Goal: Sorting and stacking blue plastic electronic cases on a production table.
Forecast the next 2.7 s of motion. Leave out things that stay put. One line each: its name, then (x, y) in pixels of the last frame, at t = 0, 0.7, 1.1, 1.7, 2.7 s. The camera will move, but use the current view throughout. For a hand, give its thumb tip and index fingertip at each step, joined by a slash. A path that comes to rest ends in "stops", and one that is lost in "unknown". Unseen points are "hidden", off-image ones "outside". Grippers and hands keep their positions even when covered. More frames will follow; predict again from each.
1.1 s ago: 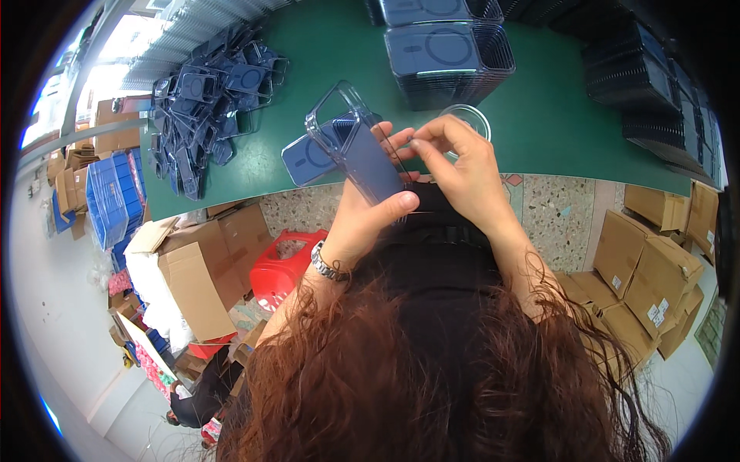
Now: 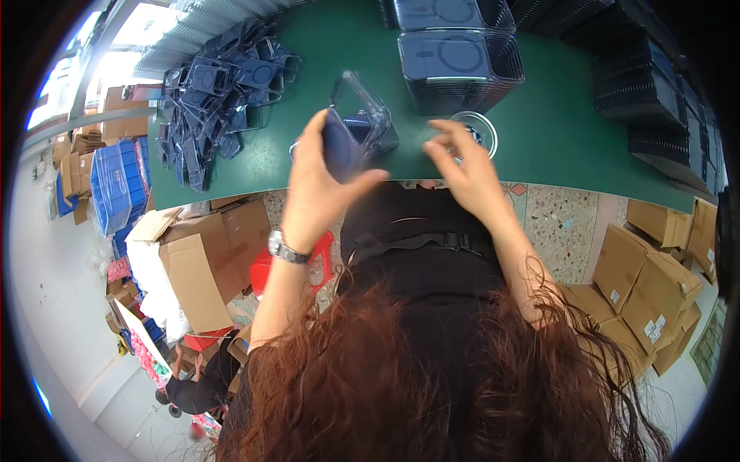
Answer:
translucent blue phone case: (350, 129) (339, 149) (346, 165) (386, 131) (417, 147)
stack of blue phone cases: (364, 139) (364, 139) (343, 152) (375, 122) (410, 136)
left hand: (380, 177)/(334, 111) (326, 180)/(298, 121) (287, 153)/(322, 150) (316, 103)/(344, 107) (209, 88)/(228, 53)
right hand: (431, 148)/(433, 129) (426, 159)/(429, 155) (399, 139)/(402, 133) (412, 105)/(406, 110) (478, 159)/(485, 139)

